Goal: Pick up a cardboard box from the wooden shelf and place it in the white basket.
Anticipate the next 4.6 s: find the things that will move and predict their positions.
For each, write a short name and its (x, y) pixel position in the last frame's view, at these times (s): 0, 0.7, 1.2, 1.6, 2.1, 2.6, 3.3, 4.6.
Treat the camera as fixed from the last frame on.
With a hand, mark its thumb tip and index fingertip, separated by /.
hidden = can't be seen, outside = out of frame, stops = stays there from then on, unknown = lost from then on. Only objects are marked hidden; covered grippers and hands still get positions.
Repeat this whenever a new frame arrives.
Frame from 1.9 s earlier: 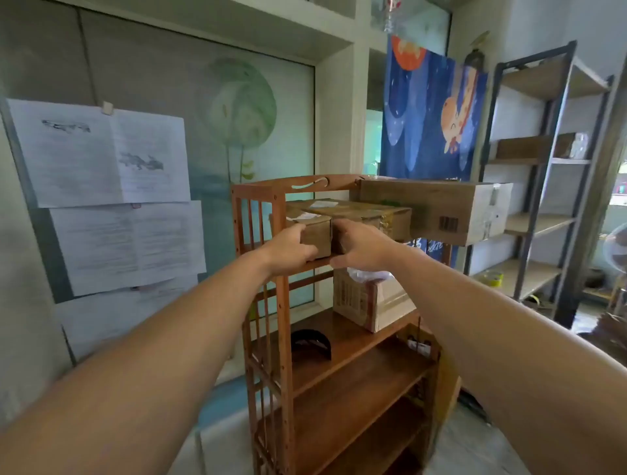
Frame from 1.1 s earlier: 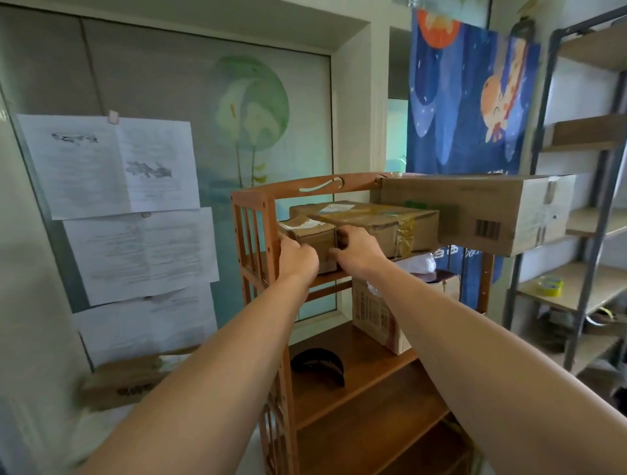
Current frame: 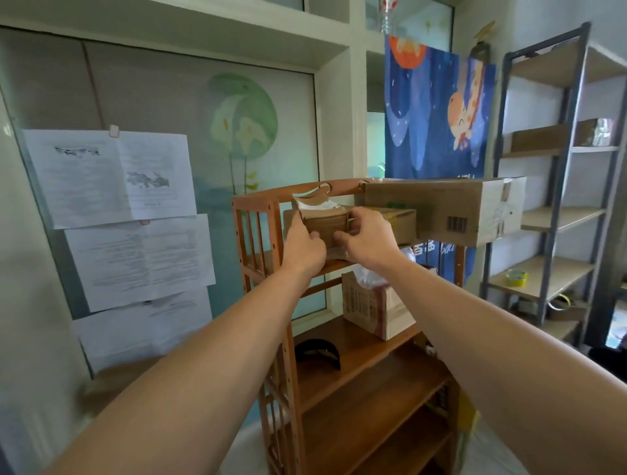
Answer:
small cardboard box with white label: (321, 221) (308, 242) (218, 260) (174, 276) (69, 307) outside hidden hidden
left hand: (314, 232)/(308, 208) (288, 266)/(288, 231) (191, 292)/(197, 258) (138, 320)/(144, 281) (21, 372)/(18, 319) outside unknown
right hand: (336, 233)/(337, 217) (314, 275)/(324, 242) (225, 295)/(242, 251) (183, 318)/(201, 267) (88, 366)/(106, 298) outside unknown

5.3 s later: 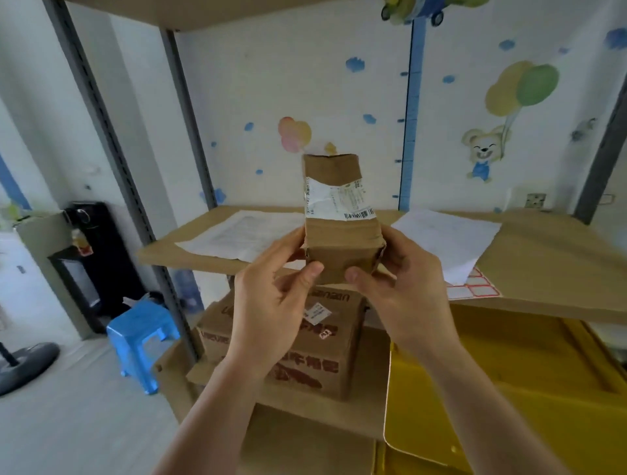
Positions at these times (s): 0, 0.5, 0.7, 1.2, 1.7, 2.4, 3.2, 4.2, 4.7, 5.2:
small cardboard box with white label: (339, 214) (359, 222) (351, 226) (344, 251) (307, 349) (322, 443) outside outside outside outside
left hand: (316, 261)/(309, 223) (334, 270)/(327, 234) (325, 277)/(320, 244) (321, 309)/(316, 280) (289, 403)/(283, 383) outside/(304, 468) outside outside outside outside
right hand: (345, 269)/(360, 217) (366, 281)/(378, 229) (355, 288)/(371, 236) (349, 315)/(362, 262) (312, 412)/(323, 371) outside/(336, 458) outside outside outside outside

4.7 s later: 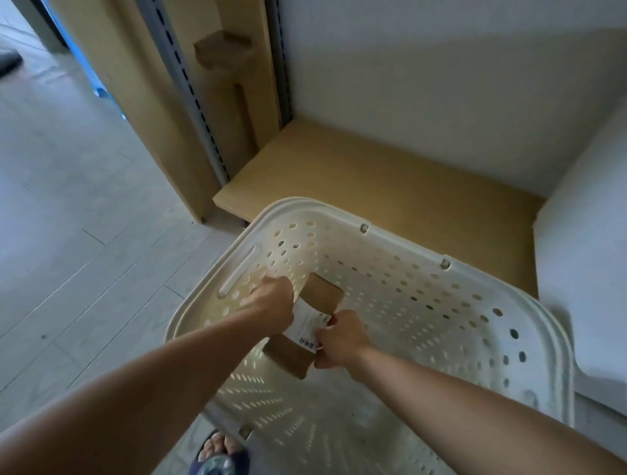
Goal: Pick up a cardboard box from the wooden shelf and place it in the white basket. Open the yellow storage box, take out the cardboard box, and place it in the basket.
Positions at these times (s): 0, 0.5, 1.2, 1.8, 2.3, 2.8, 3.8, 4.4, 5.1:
left hand: (284, 307)/(286, 307) (295, 319)/(292, 311) (310, 303)/(308, 313) (355, 350)/(372, 257) unknown
right hand: (315, 338)/(319, 333) (305, 344)/(319, 332) (319, 332)/(322, 323) (386, 419)/(398, 281) unknown

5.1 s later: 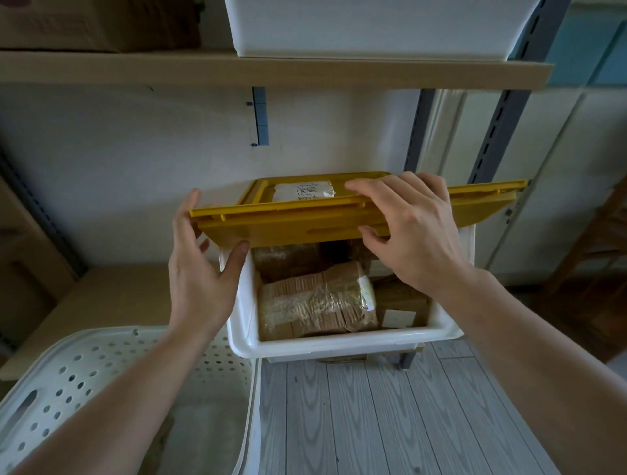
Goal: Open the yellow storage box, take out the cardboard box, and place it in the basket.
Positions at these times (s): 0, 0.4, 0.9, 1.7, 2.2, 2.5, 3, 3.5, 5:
yellow storage box lid: (348, 215) (348, 210) (346, 199) (342, 195) stops
crumpled tape-wrapped cardboard box: (316, 304) (316, 304) (316, 304) (316, 304) (321, 300) (331, 298) (332, 286) (360, 290) (73, 316)
left hand: (248, 242)/(198, 192) (239, 221)/(225, 203) (238, 208)/(221, 191) (235, 242)/(219, 221) (298, 291)/(296, 260) (334, 322)/(319, 264) (299, 275)/(262, 258) (315, 274)/(294, 261) outside
right hand: (362, 219)/(357, 183) (360, 212)/(356, 180) (361, 197)/(362, 153) (368, 276)/(374, 237) (339, 294)/(368, 268) (337, 296)/(370, 267) (362, 285)/(378, 267) (421, 290)/(409, 270) (180, 270)/(149, 278)

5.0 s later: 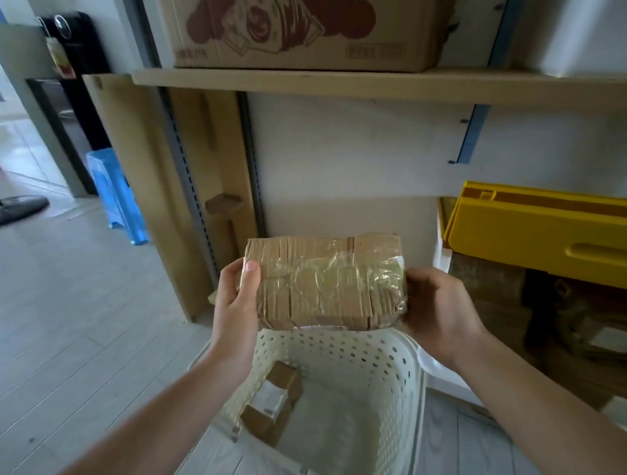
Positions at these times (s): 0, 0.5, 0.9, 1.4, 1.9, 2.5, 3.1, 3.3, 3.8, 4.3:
crumpled tape-wrapped cardboard box: (326, 282) (338, 272) (349, 281) (352, 278) (368, 269) (356, 283) (342, 268) (322, 266) (332, 262) (345, 261)
left hand: (252, 258)/(260, 255) (299, 259)/(268, 243) (283, 248)/(276, 254) (290, 241)/(280, 238) (314, 247)/(305, 216) (354, 257)/(352, 244) (284, 241)/(289, 213) (232, 244)/(262, 231) (263, 257)/(269, 235) (280, 257)/(273, 227)
right hand: (408, 271)/(380, 269) (416, 257)/(389, 249) (430, 240)/(384, 254) (425, 246)/(390, 254) (399, 266)/(372, 270) (371, 277)/(366, 269) (381, 279)/(372, 289) (391, 274)/(382, 264) (396, 249)/(391, 222) (413, 246)/(419, 214)

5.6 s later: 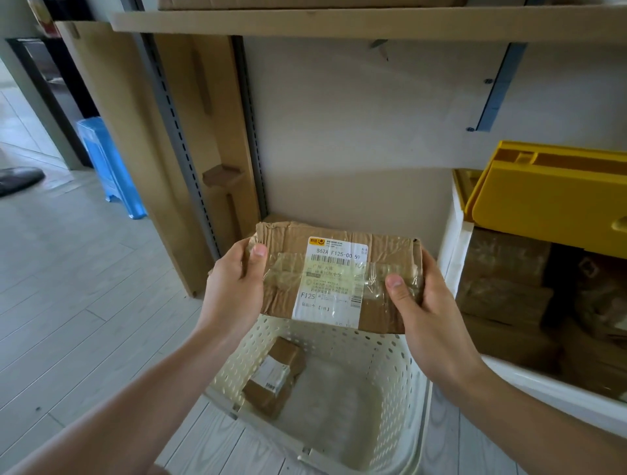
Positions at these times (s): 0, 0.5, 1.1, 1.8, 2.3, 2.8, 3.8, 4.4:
crumpled tape-wrapped cardboard box: (335, 278) (328, 322) (327, 355) (337, 370) (337, 381) (329, 383) (332, 391) (332, 391)
left hand: (262, 236)/(274, 258) (277, 287)/(276, 289) (290, 319)/(287, 327) (321, 352)/(307, 347) (322, 395)/(303, 344) (301, 383)/(303, 372) (314, 375)/(321, 347) (370, 303)/(372, 250)
right hand: (391, 271)/(397, 241) (365, 313)/(371, 311) (364, 350)/(376, 353) (358, 366)/(385, 365) (359, 382)/(371, 380) (355, 390)/(367, 391) (376, 376)/(350, 337) (401, 323)/(400, 254)

